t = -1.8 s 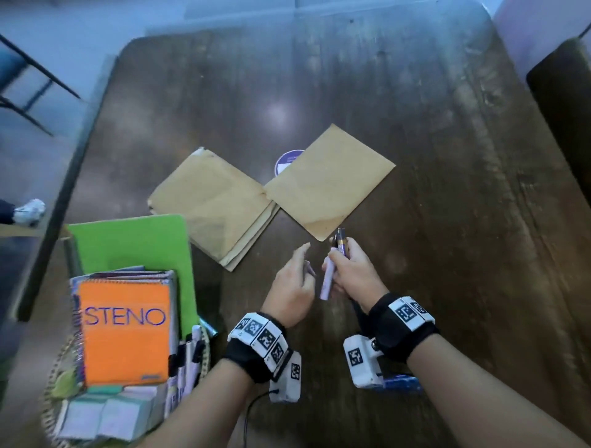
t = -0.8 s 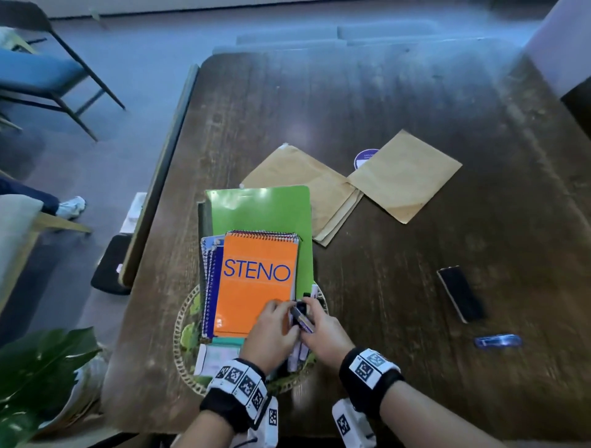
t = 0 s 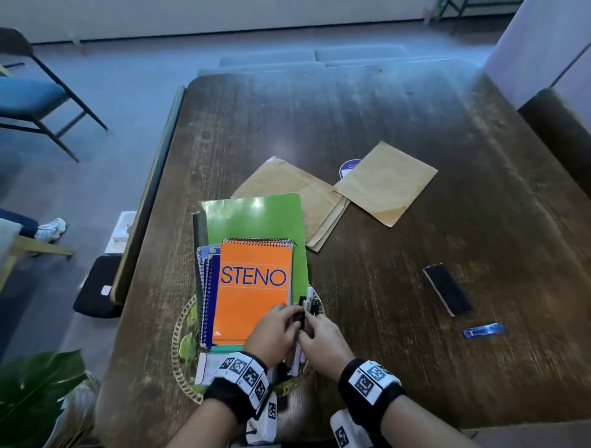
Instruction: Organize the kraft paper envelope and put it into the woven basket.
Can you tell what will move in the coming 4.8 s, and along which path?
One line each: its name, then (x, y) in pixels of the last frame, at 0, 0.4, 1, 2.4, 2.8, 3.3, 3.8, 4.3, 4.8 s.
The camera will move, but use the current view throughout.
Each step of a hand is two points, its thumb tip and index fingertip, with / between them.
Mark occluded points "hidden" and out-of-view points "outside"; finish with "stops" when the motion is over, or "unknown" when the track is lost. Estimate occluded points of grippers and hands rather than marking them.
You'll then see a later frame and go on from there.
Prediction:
stack of kraft paper envelopes: (294, 189) (294, 189) (294, 189) (332, 184) (327, 177) (354, 190) (369, 168) (376, 160) (386, 167)
single kraft paper envelope: (386, 183) (386, 183) (386, 183) (398, 172) (367, 186) (353, 200) (365, 183) (369, 174) (380, 190)
left hand: (299, 320)/(304, 303) (316, 298)/(319, 289) (374, 219)/(369, 213) (357, 210)/(339, 196) (324, 200)/(326, 195) (339, 198)/(312, 195) (347, 189)/(343, 179) (352, 174)/(337, 164) (351, 184)/(353, 179)
right hand: (301, 327)/(297, 311) (342, 295)/(336, 293) (389, 220)/(384, 223) (392, 198)/(386, 186) (385, 219)/(372, 205) (376, 207)/(386, 187) (387, 174)/(393, 167) (399, 178)/(400, 169) (407, 184)/(409, 179)

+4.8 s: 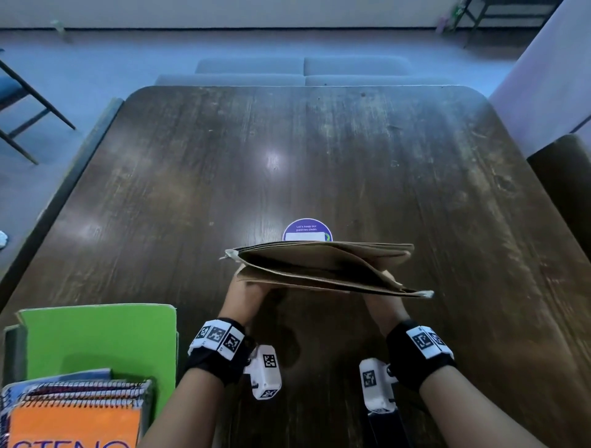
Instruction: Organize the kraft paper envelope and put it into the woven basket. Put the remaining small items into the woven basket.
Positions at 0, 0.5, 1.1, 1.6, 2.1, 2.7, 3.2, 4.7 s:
stack of kraft paper envelopes: (323, 262) (319, 244) (195, 276) (121, 273) (103, 268) (81, 307) (88, 350) (111, 331)
single kraft paper envelope: (323, 280) (319, 248) (212, 271) (134, 272) (114, 270) (90, 311) (93, 355) (110, 336)
stack of spiral notebooks with orange STENO cover: (76, 423) (76, 423) (76, 423) (76, 423) outside outside outside outside
left hand: (274, 278)/(276, 274) (252, 280)/(239, 265) (82, 430)/(100, 366) (107, 430)/(99, 362) (107, 429)/(93, 358) outside/(47, 444) outside outside/(78, 386)
right hand: (358, 280)/(358, 279) (352, 290)/(347, 292) (249, 323)/(239, 321) (168, 320)/(163, 303) (141, 314)/(127, 305) (117, 354)/(118, 349) (126, 427)/(112, 427) (104, 444)/outside

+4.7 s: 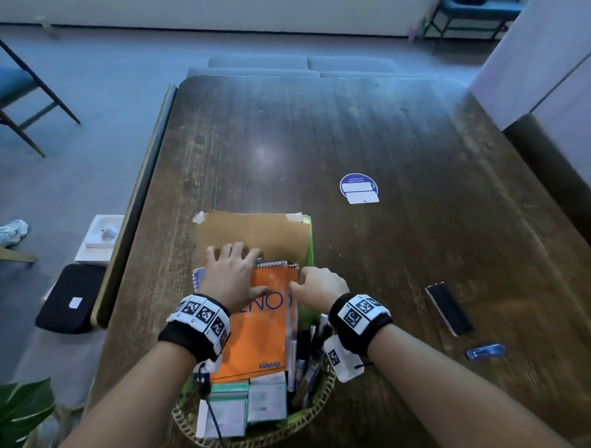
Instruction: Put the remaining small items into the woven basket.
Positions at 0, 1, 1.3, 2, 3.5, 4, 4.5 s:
flat black rectangular case: (449, 309) (461, 298) (454, 299) (345, 345) hidden (278, 374) (278, 374)
small translucent blue stapler: (485, 351) (485, 351) (485, 351) (485, 351) (485, 351) (481, 354) (456, 326)
left hand: (274, 292)/(258, 258) (455, 312)/(448, 307) (434, 311)/(442, 281) (330, 355)/(324, 343) (326, 340)/(318, 345) (466, 359)/(464, 352) (454, 330)/(452, 321)
right hand: (292, 283)/(304, 290) (454, 316)/(470, 305) (452, 322)/(456, 302) (350, 352)/(341, 346) (382, 327)/(376, 324) (489, 357)/(473, 336) (456, 329)/(446, 320)

